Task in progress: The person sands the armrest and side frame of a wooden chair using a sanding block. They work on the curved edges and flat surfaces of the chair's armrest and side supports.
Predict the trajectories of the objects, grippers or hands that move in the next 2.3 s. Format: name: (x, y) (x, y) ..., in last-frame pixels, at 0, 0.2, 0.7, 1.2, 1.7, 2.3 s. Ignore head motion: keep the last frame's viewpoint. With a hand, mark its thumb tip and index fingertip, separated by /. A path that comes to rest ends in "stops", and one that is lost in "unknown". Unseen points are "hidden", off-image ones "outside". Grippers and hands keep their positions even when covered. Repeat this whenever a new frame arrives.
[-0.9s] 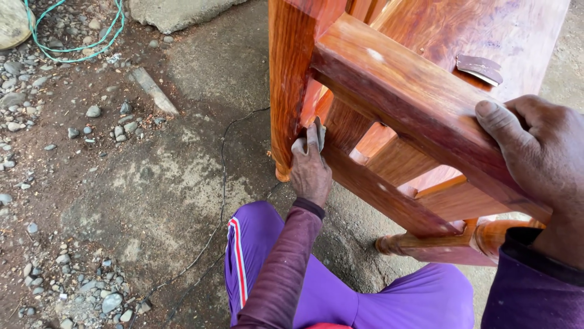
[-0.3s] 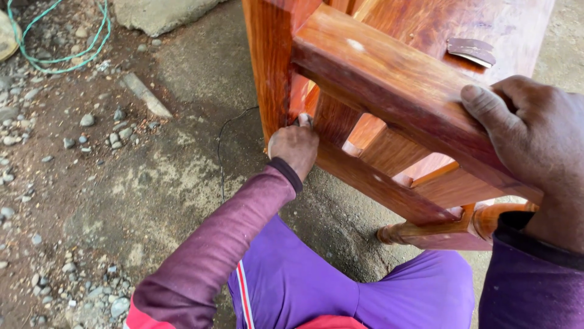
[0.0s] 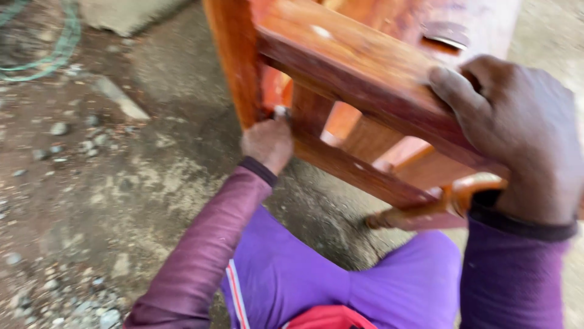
small folded piece of sandpaper: (281, 112) (285, 123) (289, 114) (291, 120) (295, 116) (291, 119)
left hand: (281, 128)/(276, 126) (282, 134)/(278, 131) (289, 128)/(281, 111) (292, 133)/(287, 120) (296, 131)/(288, 115) (291, 137)/(285, 113)
right hand: (441, 74)/(464, 90) (459, 80)/(479, 92) (564, 118)/(564, 121) (560, 118)/(564, 123) (571, 121)/(559, 139) (559, 118)/(553, 134)

